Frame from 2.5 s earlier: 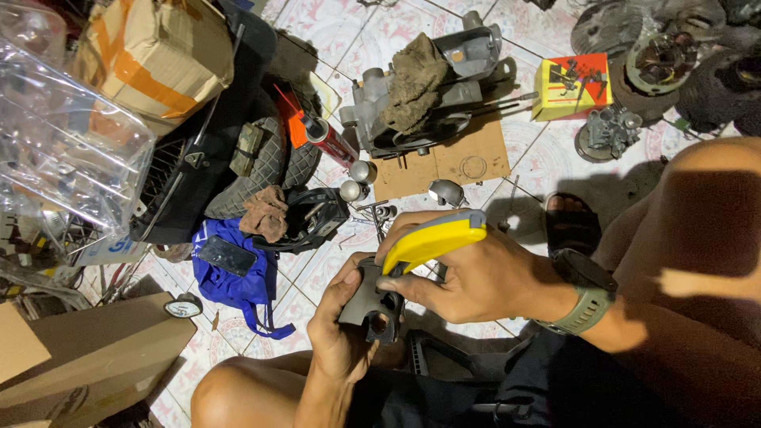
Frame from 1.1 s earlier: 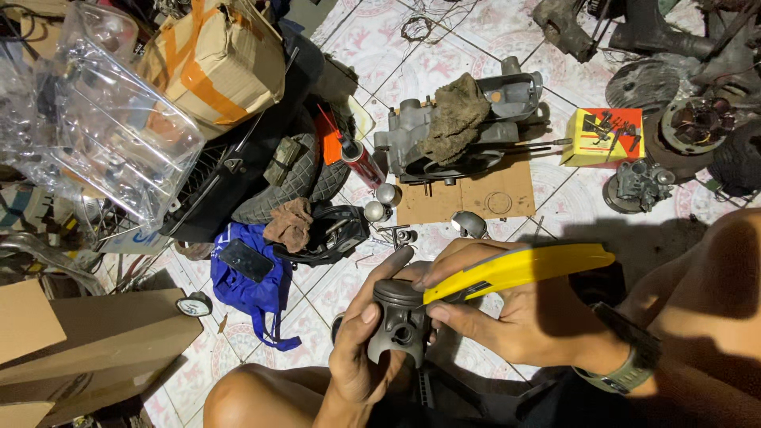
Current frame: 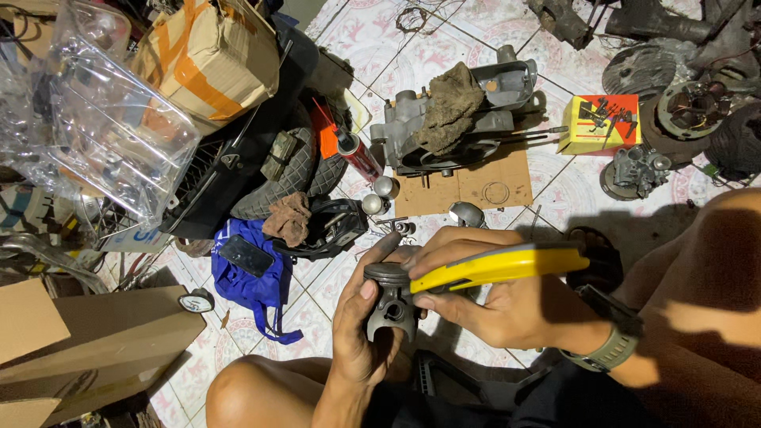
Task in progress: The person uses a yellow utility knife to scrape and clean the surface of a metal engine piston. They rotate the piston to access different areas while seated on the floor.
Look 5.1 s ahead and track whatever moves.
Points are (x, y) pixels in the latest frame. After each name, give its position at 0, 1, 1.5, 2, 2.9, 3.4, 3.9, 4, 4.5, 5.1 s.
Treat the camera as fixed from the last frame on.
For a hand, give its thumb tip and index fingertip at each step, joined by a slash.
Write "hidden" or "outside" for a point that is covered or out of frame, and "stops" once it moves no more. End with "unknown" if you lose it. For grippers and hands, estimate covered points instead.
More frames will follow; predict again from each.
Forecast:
yellow utility knife: (496, 265) (494, 260) (493, 256) (494, 251) (489, 255) (487, 248) (485, 253) (483, 254) (482, 254) (496, 254)
left hand: (372, 290)/(397, 242) (372, 288)/(396, 243) (369, 289)/(389, 245) (366, 289)/(387, 247) (364, 282)/(392, 259) (372, 279)/(405, 266) (377, 278)/(413, 276) (378, 277)/(418, 277) (374, 275)/(410, 272) (373, 275)/(404, 246)
right hand: (419, 306)/(410, 282) (419, 302)/(415, 278) (417, 287)/(410, 265) (416, 289)/(413, 266) (414, 283)/(408, 259) (415, 285)/(412, 268) (416, 286)/(413, 276) (415, 286)/(411, 274) (416, 286)/(410, 273) (428, 309)/(419, 289)

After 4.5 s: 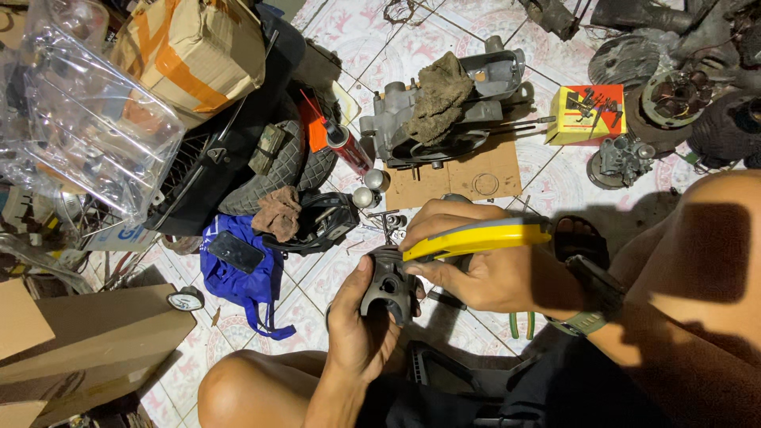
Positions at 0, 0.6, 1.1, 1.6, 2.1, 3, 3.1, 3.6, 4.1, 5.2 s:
yellow utility knife: (474, 238) (488, 237) (487, 249) (485, 248) (487, 258) (504, 299) (507, 287) (501, 264) (491, 243) (488, 235)
left hand: (366, 264)/(402, 260) (365, 263)/(396, 234) (363, 262)/(392, 232) (363, 262)/(389, 232) (363, 269)/(391, 229) (355, 273)/(383, 229) (355, 275)/(383, 229) (357, 267)/(383, 233) (356, 266)/(382, 237) (350, 264)/(378, 246)
right hand: (409, 272)/(402, 259) (421, 294)/(412, 275) (421, 299)/(409, 277) (420, 300)/(411, 277) (425, 311)/(407, 288) (429, 315)/(412, 299) (431, 320)/(415, 296) (424, 300)/(412, 279) (417, 281)/(403, 259) (412, 262)/(405, 247)

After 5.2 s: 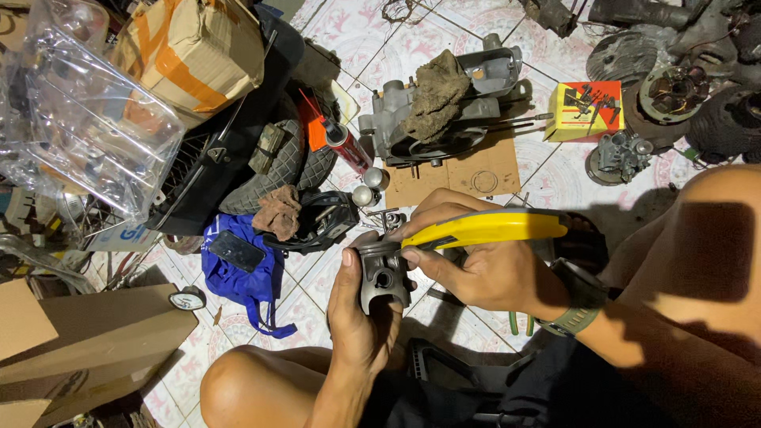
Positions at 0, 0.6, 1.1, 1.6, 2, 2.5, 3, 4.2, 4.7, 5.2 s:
yellow utility knife: (479, 229) (475, 235) (474, 233) (472, 232) (472, 237) (476, 241) (481, 230) (483, 245) stops
left hand: (346, 260)/(375, 243) (349, 258)/(386, 251) (352, 258)/(391, 256) (350, 256)/(386, 251) (349, 256)/(386, 251) (350, 261)/(383, 244) stops
right hand: (406, 257)/(399, 242) (406, 260)/(396, 242) (402, 264)/(396, 246) (400, 260)/(395, 242) (401, 262)/(395, 244) (405, 273)/(398, 251) (412, 274)/(406, 257) (410, 279)/(397, 262) (413, 286)/(405, 268) (411, 274)/(403, 257)

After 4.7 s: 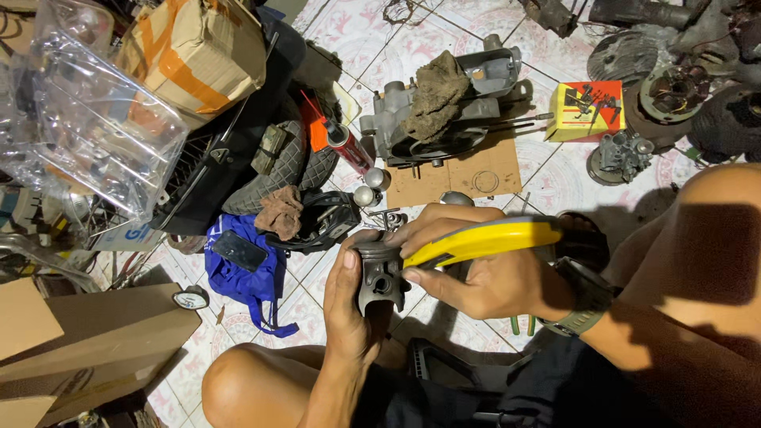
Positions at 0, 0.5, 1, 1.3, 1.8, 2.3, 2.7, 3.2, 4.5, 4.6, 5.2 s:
yellow utility knife: (479, 240) (483, 240) (485, 240) (500, 207) (505, 212) (492, 204) (507, 194) (506, 201) (510, 208) (511, 209) (506, 217)
left hand: (352, 261)/(378, 241) (348, 262)/(377, 239) (349, 263)/(379, 230) (344, 271)/(389, 229) (345, 279)/(393, 231) (364, 290)/(381, 219) (408, 283)/(359, 221) (411, 287)/(364, 226) (339, 271)/(396, 235) (338, 266)/(400, 235) (341, 261)/(407, 237)
right hand: (409, 281)/(401, 264) (407, 270)/(399, 254) (410, 284)/(406, 267) (432, 274)/(421, 256) (436, 284)/(421, 264) (422, 258)/(408, 243) (434, 232)/(426, 214) (432, 239)/(427, 213) (436, 246)/(432, 216) (436, 249)/(434, 215) (430, 257)/(427, 227)

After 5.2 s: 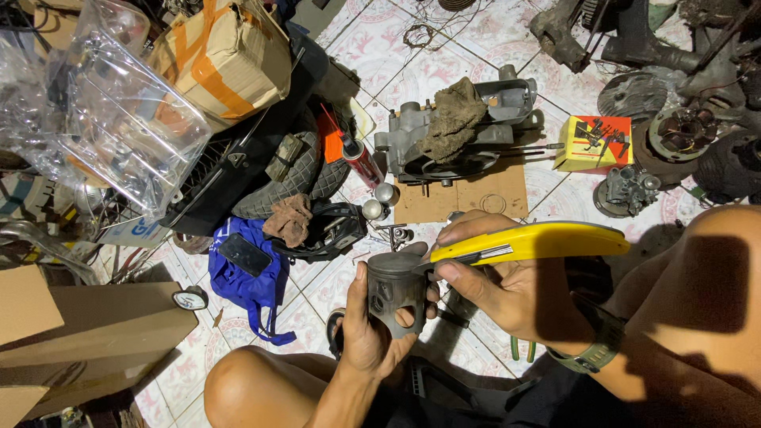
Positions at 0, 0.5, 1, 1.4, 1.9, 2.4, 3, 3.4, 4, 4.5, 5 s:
yellow utility knife: (527, 241) (529, 247) (528, 240) (525, 224) (508, 216) (501, 220) (498, 224) (503, 232) stops
left hand: (359, 272)/(423, 254) (364, 275)/(426, 253) (354, 267)/(413, 245) (374, 275)/(403, 257) (375, 287)/(379, 262) (378, 297)/(381, 270) (373, 303)/(379, 273) (372, 294)/(381, 272) (365, 282)/(377, 270) (366, 286)/(377, 271) (365, 279)/(376, 270)
right hand: (450, 274)/(448, 245) (449, 274)/(449, 242) (449, 268)/(451, 236) (447, 265)/(441, 241) (442, 260)/(436, 247) (438, 261)/(434, 252) (436, 268)/(431, 264) (434, 276)/(424, 263) (428, 280)/(415, 265) (432, 276)/(418, 263) (428, 276)/(411, 264)

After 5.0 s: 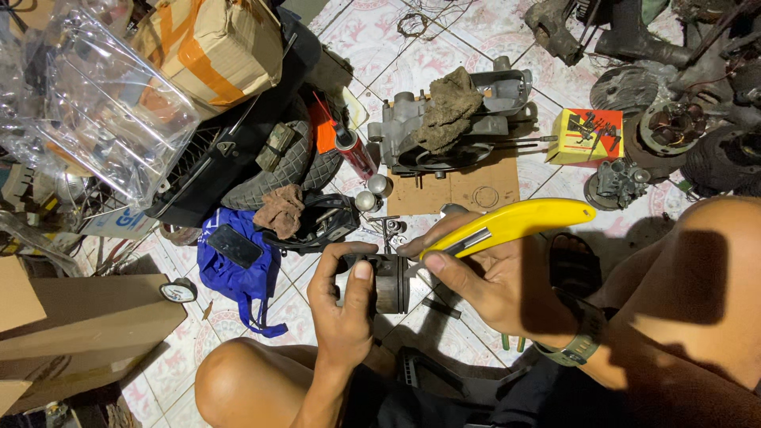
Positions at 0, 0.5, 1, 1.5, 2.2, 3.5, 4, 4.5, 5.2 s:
yellow utility knife: (504, 224) (504, 228) (503, 229) (514, 222) (512, 230) (504, 244) stops
right hand: (427, 264)/(410, 252) (427, 271)/(414, 253) (428, 272)/(420, 252) (436, 264)/(426, 246) (432, 272)/(426, 253) (426, 278)/(422, 258) (429, 274)/(424, 256) (426, 278)/(424, 260) (429, 272)/(428, 251)

